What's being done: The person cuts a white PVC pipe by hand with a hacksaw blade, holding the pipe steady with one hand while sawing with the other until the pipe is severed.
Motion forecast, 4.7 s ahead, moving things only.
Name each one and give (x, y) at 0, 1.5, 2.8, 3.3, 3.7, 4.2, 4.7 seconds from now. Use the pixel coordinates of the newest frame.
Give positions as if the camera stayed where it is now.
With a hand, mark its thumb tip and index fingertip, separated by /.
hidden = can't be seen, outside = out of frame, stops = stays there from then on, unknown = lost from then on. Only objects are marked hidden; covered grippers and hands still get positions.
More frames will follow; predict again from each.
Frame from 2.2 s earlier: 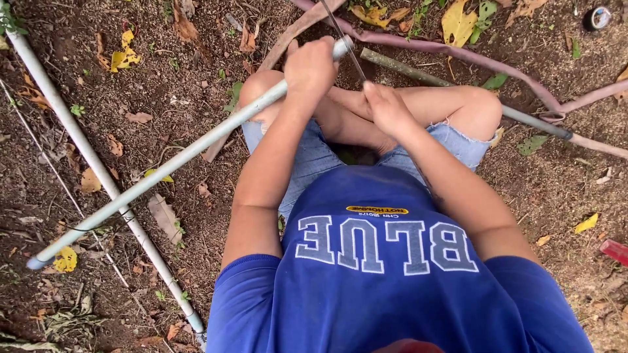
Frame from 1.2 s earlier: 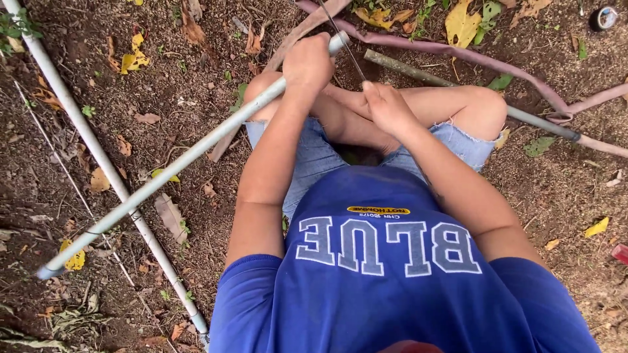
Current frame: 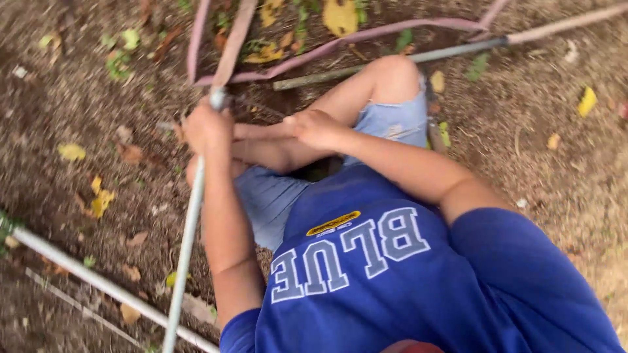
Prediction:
white PVC pipe with blue elbow: (190, 227) (173, 259) (185, 239) (190, 229) (191, 225) stops
hacksaw blade: (250, 105) (235, 86) (257, 105) (246, 112) (252, 111) (266, 82) (238, 102)
left hand: (228, 113)/(213, 111) (254, 111)/(245, 106) (230, 100)/(217, 96) (229, 111)/(213, 92) (232, 114)/(215, 95) (231, 109)/(215, 110) (234, 110)/(221, 111)
right hand: (290, 127)/(292, 128) (283, 113)/(294, 129) (305, 129)/(298, 119) (309, 137)/(293, 128) (314, 135)/(296, 128) (318, 117)/(296, 102) (288, 126)/(271, 109)

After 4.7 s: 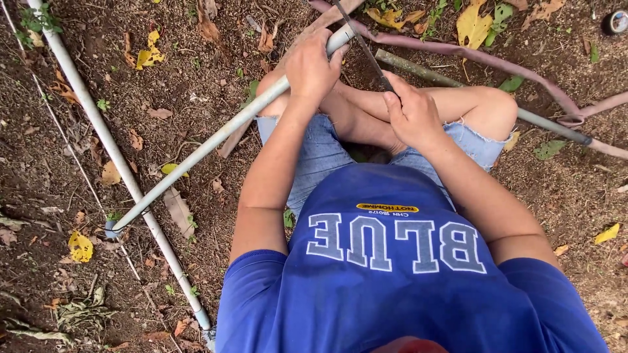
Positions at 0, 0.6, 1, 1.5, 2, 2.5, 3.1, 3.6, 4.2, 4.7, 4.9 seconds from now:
white PVC pipe with blue elbow: (233, 126) (232, 128) (231, 129) (232, 128) (232, 128) (231, 129) (227, 129) (227, 123) (223, 135) stops
hacksaw blade: (362, 43) (338, 39) (361, 29) (352, 43) (352, 44) (354, 44) (355, 47) (360, 37) (356, 48) (357, 50) (363, 63)
left hand: (341, 48)/(329, 41) (329, 54)/(327, 58) (344, 51)/(330, 59) (341, 49)/(328, 49) (341, 50)/(328, 51) (344, 49)/(330, 53) (349, 53)/(333, 51) (355, 48)/(342, 41) (352, 51)/(335, 45) (337, 53)/(331, 55) (332, 51)/(329, 51)
right hand: (390, 98)/(385, 72) (381, 104)/(381, 76) (395, 96)/(393, 70) (384, 96)/(375, 83) (385, 94)/(372, 87) (386, 95)/(371, 91) (386, 97)/(373, 91) (389, 92)/(379, 88) (387, 97)/(378, 92) (386, 98)/(377, 104) (392, 118)/(386, 121)

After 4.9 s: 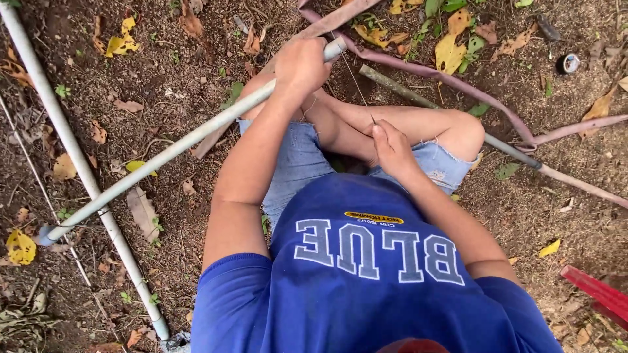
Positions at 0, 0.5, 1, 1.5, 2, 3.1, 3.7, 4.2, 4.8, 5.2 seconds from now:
white PVC pipe with blue elbow: (196, 135) (194, 140) (192, 139) (187, 137) (197, 140) (202, 137) (206, 137) (210, 134) (207, 131) (206, 130)
hacksaw blade: (351, 76) (347, 65) (341, 48) (339, 43) (341, 49) (341, 53) (349, 72) (352, 76) (366, 56) (351, 54)
right hand: (377, 130)/(370, 133) (371, 116)/(361, 121) (365, 96)/(354, 107) (361, 87)/(352, 102) (362, 96)/(356, 108) (365, 103)/(360, 114) (376, 126)/(367, 135) (379, 128)/(369, 138) (388, 107)/(376, 117) (374, 105)/(364, 117)

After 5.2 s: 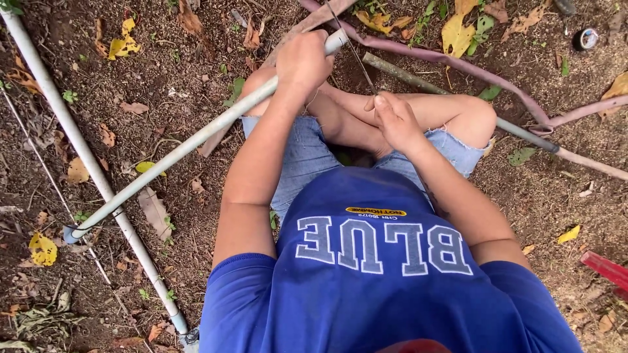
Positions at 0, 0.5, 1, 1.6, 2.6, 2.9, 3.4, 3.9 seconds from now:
white PVC pipe with blue elbow: (210, 130) (206, 132) (191, 132) (187, 140) (191, 137) (183, 134) (178, 131) (187, 143)
hacksaw blade: (352, 47) (352, 59) (347, 45) (348, 40) (356, 47) (348, 27) (349, 20) (354, 37)
left hand: (320, 54)/(321, 55) (321, 50)/(321, 54) (332, 52)/(325, 44) (331, 54)/(324, 44) (343, 42)/(331, 32) (336, 48)/(329, 37) (337, 44)/(329, 34) (338, 43)/(329, 30)
right hand: (378, 98)/(368, 111) (379, 108)/(370, 118) (373, 83)/(359, 86) (372, 86)/(363, 100) (382, 96)/(374, 110) (379, 82)/(369, 99) (379, 83)/(370, 102) (377, 91)/(369, 107)

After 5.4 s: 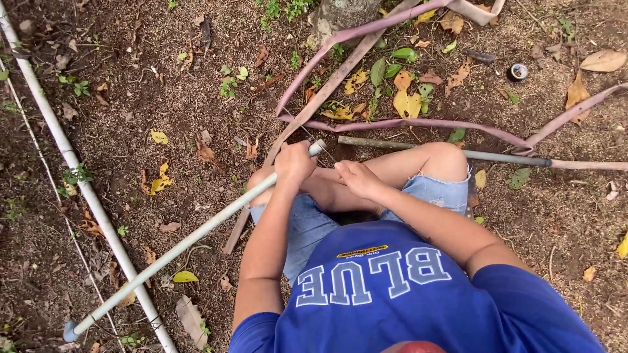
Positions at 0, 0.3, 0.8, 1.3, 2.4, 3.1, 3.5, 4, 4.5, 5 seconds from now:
white PVC pipe with blue elbow: (196, 235) (213, 243) (203, 238) (210, 233) (215, 240) (210, 244) (213, 249) (208, 246) (219, 244) (216, 244)
hacksaw blade: (312, 138) (293, 127) (292, 124) (290, 128) (315, 140) (320, 149) (320, 149) (313, 134) (313, 139) (314, 141)
left hand: (314, 159)/(308, 153) (307, 148)/(298, 141) (303, 140)/(302, 134) (302, 147)/(303, 135) (303, 140)/(295, 131) (297, 139)/(287, 144) (301, 139)/(295, 135) (320, 151)/(309, 154) (309, 146)/(302, 149) (306, 145)/(300, 149)
right hand: (339, 166)/(339, 180) (327, 149)/(326, 166) (326, 149)/(326, 163) (325, 152)/(324, 164) (345, 165)/(344, 178) (353, 173)/(355, 189) (352, 173)/(354, 188) (343, 157)/(345, 176) (342, 162)/(343, 178) (344, 166)/(348, 184)

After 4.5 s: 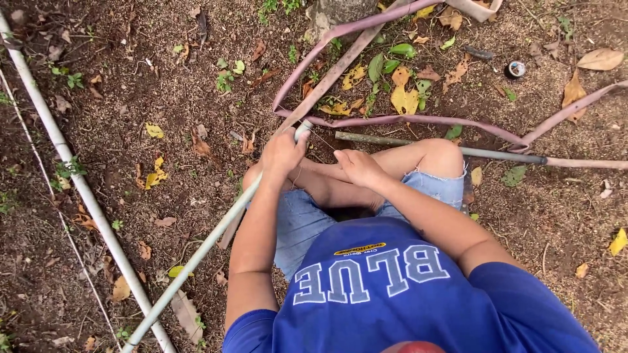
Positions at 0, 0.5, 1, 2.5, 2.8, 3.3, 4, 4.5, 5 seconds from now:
white PVC pipe with blue elbow: (215, 236) (213, 237) (215, 241) (205, 238) (210, 240) (206, 239) (212, 242) (204, 243) (203, 241)
hacksaw blade: (308, 129) (309, 131) (315, 138) (316, 142) (306, 133) (305, 132) (306, 133) (314, 141) (314, 143)
left hand: (305, 136)/(297, 140) (301, 135)/(296, 139) (297, 130)/(291, 130) (297, 138)/(288, 140) (296, 130)/(290, 129) (295, 127)/(289, 122) (296, 132)/(288, 136) (298, 137)/(288, 143) (296, 133)/(289, 129)
right hand: (338, 152)/(340, 168) (340, 156)/(345, 174) (346, 164)/(348, 179) (346, 167)/(347, 181) (338, 157)/(340, 171) (337, 156)/(341, 172) (336, 156)/(342, 172) (346, 165)/(350, 181) (347, 166)/(352, 182)

